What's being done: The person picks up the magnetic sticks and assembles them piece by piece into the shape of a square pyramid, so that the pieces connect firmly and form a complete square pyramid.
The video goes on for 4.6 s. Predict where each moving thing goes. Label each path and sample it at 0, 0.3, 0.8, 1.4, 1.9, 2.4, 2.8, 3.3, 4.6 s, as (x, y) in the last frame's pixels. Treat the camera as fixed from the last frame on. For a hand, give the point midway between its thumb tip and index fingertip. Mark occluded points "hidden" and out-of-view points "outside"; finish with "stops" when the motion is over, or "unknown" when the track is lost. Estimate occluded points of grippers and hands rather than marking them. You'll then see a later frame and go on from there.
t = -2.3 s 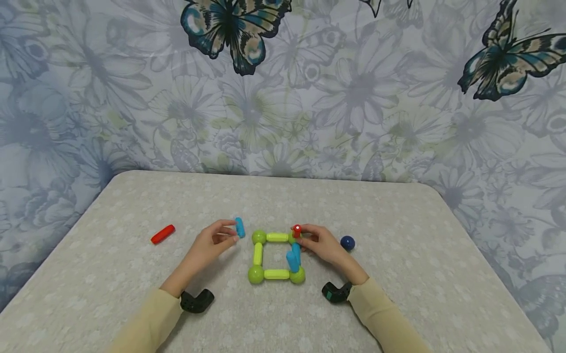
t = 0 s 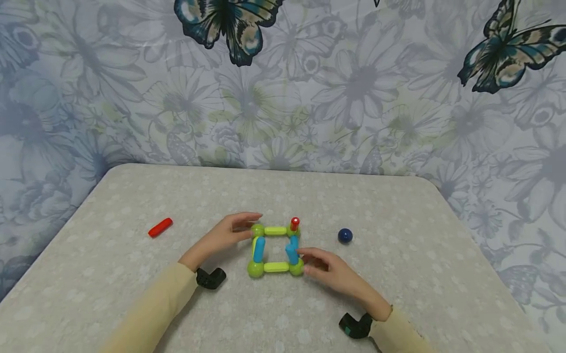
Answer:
light blue magnetic stick: (259, 249) (261, 257) (284, 260) stops
red magnetic stick: (160, 227) (160, 227) (160, 227) (160, 227) (162, 226) (180, 225) (235, 233) (256, 249) (263, 260)
left hand: (250, 223) (253, 237) (246, 266) (245, 265) (167, 218) (178, 226) (234, 236) (254, 251) (264, 262)
right hand: (293, 258) (292, 264) (288, 234) (288, 231) (287, 231) (288, 232) (288, 231) (288, 231) (277, 261)

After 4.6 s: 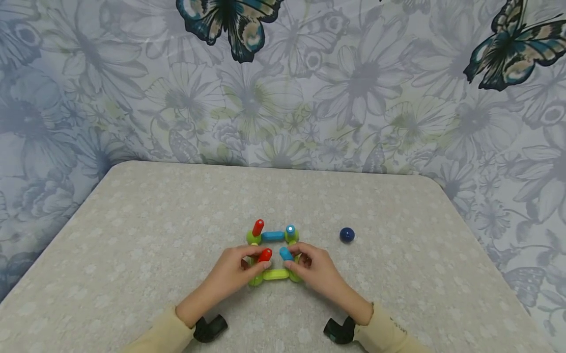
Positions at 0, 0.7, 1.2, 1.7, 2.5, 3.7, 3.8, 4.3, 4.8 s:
dark blue magnetic ball: (347, 234) (347, 234) (347, 234) (347, 234) (347, 234) (310, 232) (299, 234) (278, 241) (276, 245)
left hand: (264, 260) (259, 251) (254, 234) (256, 242) unknown
right hand: (277, 259) (281, 252) (277, 233) (276, 241) (276, 242) (298, 233) (287, 234) (264, 243) (262, 246)

